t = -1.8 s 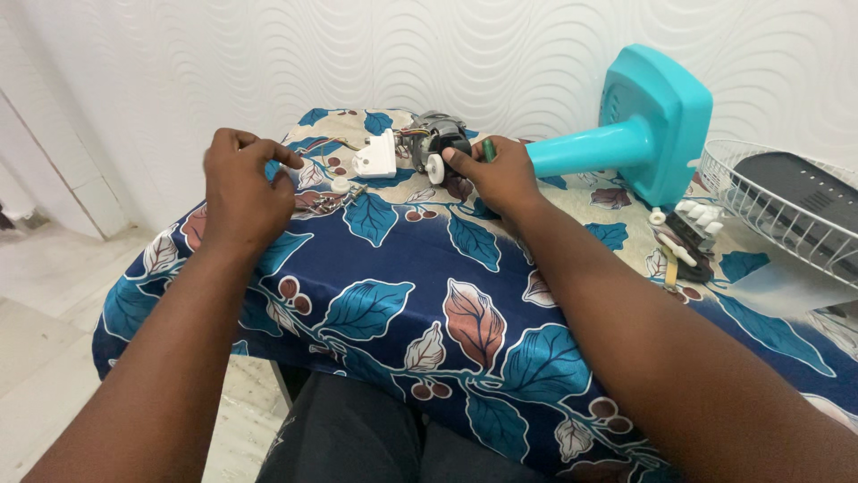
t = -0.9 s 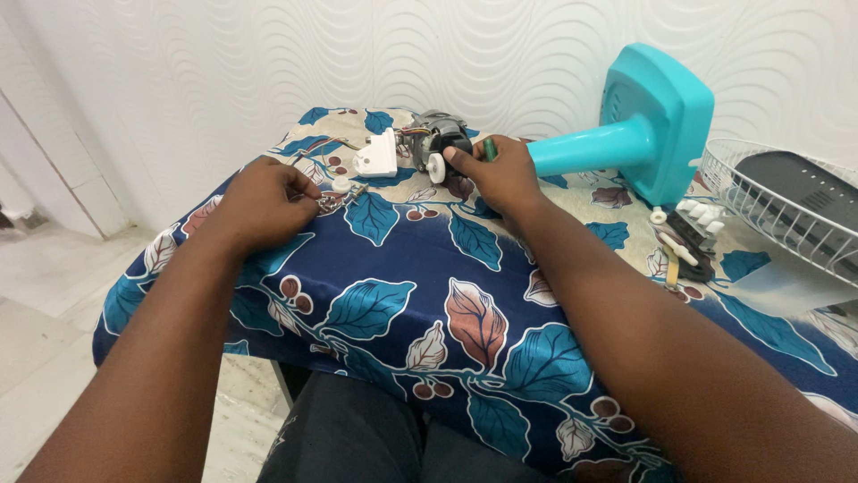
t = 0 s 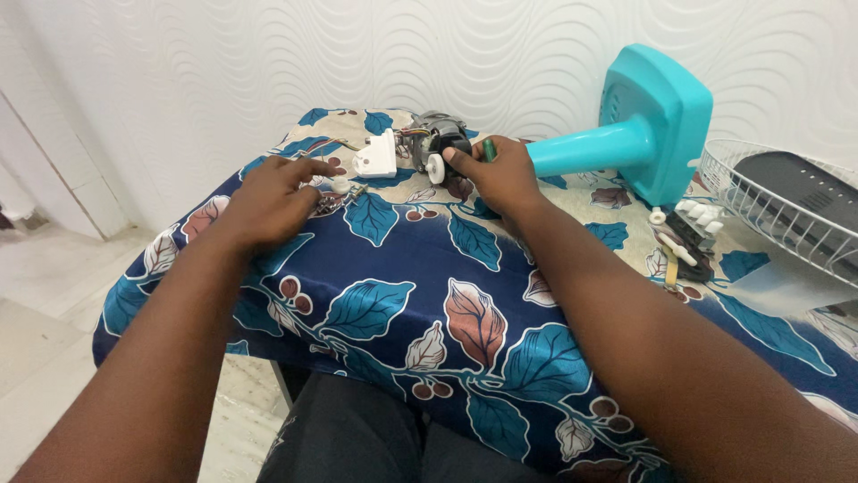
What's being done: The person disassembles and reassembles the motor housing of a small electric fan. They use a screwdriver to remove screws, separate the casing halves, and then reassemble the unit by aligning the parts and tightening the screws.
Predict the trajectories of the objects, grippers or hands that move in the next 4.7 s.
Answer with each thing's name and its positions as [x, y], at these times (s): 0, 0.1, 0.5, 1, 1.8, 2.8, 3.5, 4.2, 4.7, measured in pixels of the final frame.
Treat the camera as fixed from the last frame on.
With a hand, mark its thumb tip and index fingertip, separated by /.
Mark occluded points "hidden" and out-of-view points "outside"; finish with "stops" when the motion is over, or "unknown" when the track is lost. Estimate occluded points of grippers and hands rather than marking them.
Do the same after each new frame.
small round white plastic piece: [341, 185] [340, 185] [322, 188] stops
left hand: [314, 193]/[335, 171] [325, 200]/[345, 171] [308, 196]/[337, 181] [289, 182]/[311, 179] [287, 197]/[312, 185] [312, 207]/[303, 200] [322, 212]/[317, 204] [313, 183]/[300, 195] [308, 178]/[298, 188]
right hand: [447, 154]/[471, 169] [447, 154]/[469, 169] [446, 155]/[469, 169] [446, 155]/[471, 170] [448, 154]/[468, 168] [447, 155]/[468, 171] [446, 154]/[471, 169] [471, 154]/[469, 161] [469, 153]/[468, 160]

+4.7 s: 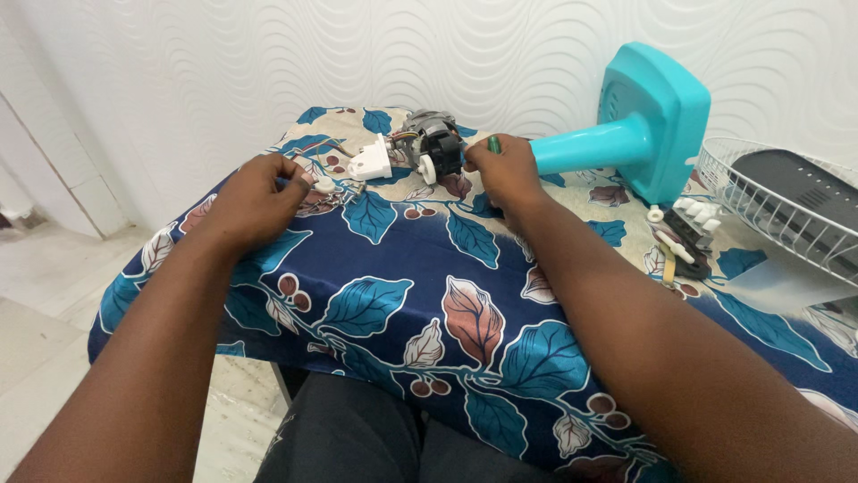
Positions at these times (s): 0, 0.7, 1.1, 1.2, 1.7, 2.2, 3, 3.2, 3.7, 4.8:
green-handled screwdriver: [493, 145] [489, 146] [498, 143] [501, 142] [496, 147] [491, 148] [507, 140] [502, 138] [501, 134] [496, 127]
fan motor with black gearbox and white bracket: [425, 146] [430, 142] [435, 141] [437, 141] [434, 144] [434, 144] [437, 143] [448, 140] [453, 149] [452, 136]
small metal screw: [303, 180] [304, 182] [306, 177] [307, 178] [314, 179] [314, 179] [422, 156] [454, 141] [464, 133] hidden
left hand: [309, 177]/[298, 186] [303, 189]/[301, 179] [303, 188]/[301, 173] [304, 187]/[307, 174] [311, 185]/[304, 186] [310, 185]/[306, 186] [416, 162]/[414, 149] [448, 146]/[456, 134] [459, 135]/[463, 127] [455, 132]/[447, 135]
right hand: [469, 151]/[469, 159] [459, 150]/[472, 148] [473, 145]/[484, 145] [476, 144]/[487, 144] [460, 149]/[481, 153] [457, 152]/[482, 161] [476, 140]/[485, 143] [469, 139]/[472, 140] [471, 135]/[467, 135] [470, 122]/[476, 125]

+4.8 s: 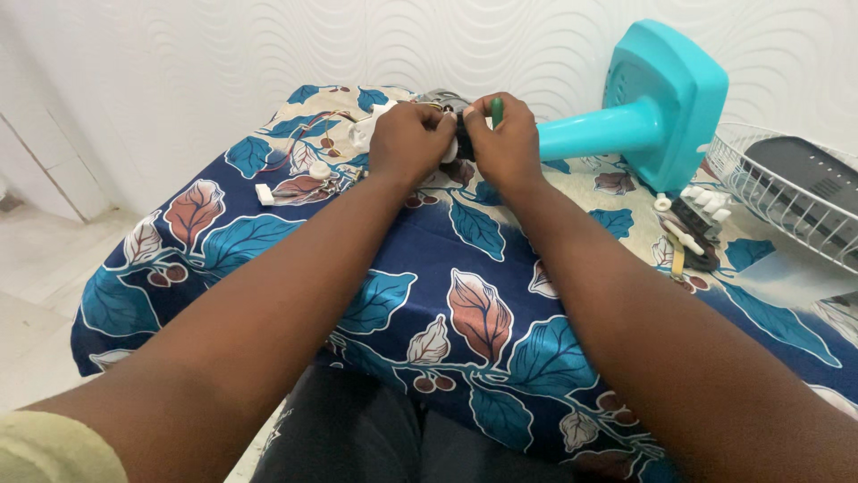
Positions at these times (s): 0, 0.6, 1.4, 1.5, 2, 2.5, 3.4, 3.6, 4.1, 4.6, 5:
green-handled screwdriver: [496, 114] [487, 113] [522, 104] [523, 106] [509, 126] [498, 114] [480, 127] [478, 127] [478, 128] [477, 127] [484, 119]
left hand: [453, 119]/[444, 122] [451, 118]/[445, 122] [481, 154]/[443, 125] [481, 153]/[442, 123] [473, 146]/[435, 116] [469, 148]/[426, 124] stops
right hand: [468, 109]/[474, 111] [464, 119]/[470, 110] [505, 86]/[492, 115] [508, 82]/[493, 111] [535, 70]/[509, 111] [494, 90]/[503, 108] [478, 135]/[489, 127] [478, 136]/[489, 129] [476, 131]/[487, 126] [476, 127]/[482, 126] [475, 110]/[492, 113]

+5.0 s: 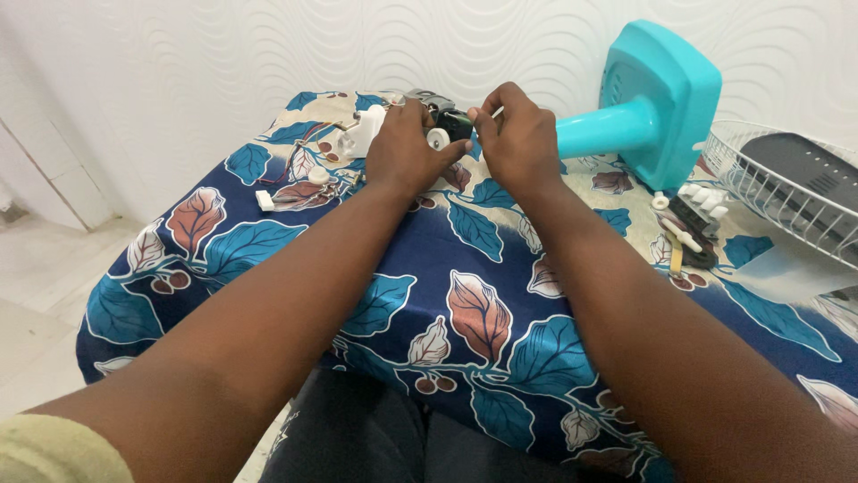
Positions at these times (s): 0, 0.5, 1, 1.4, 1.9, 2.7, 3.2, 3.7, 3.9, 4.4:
right hand: [471, 112]/[488, 114] [468, 113]/[487, 100] [473, 119]/[485, 111] [473, 124]/[486, 113] [471, 123]/[487, 114] [469, 126]/[492, 133] [470, 120]/[493, 132] [472, 115]/[494, 128] [477, 128]/[492, 117] [472, 116]/[490, 128]

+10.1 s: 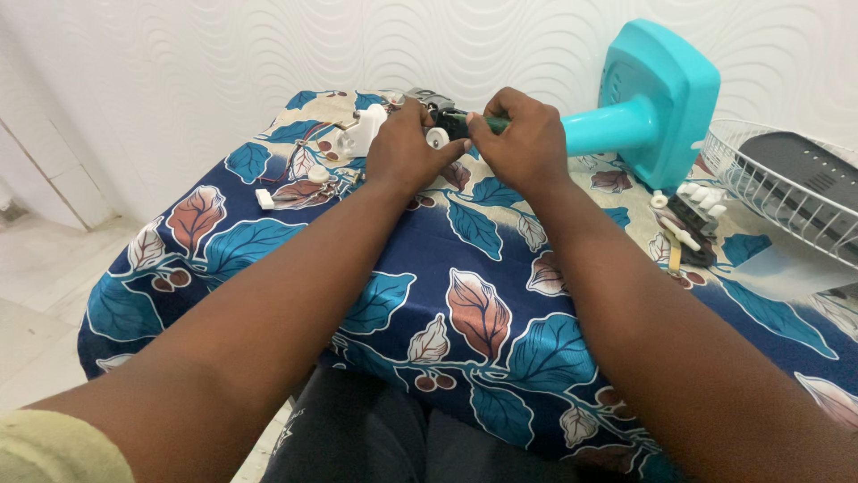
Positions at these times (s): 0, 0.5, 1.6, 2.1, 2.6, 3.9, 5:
green-handled screwdriver: [488, 123] [485, 127] [484, 126] [485, 125] [469, 125] [482, 127] [478, 124]
right hand: [471, 116]/[489, 123] [469, 125]/[487, 122] [469, 123]/[484, 124] [470, 120]/[481, 120] [474, 116]/[483, 140] [468, 125]/[487, 118] [471, 117]/[475, 126]

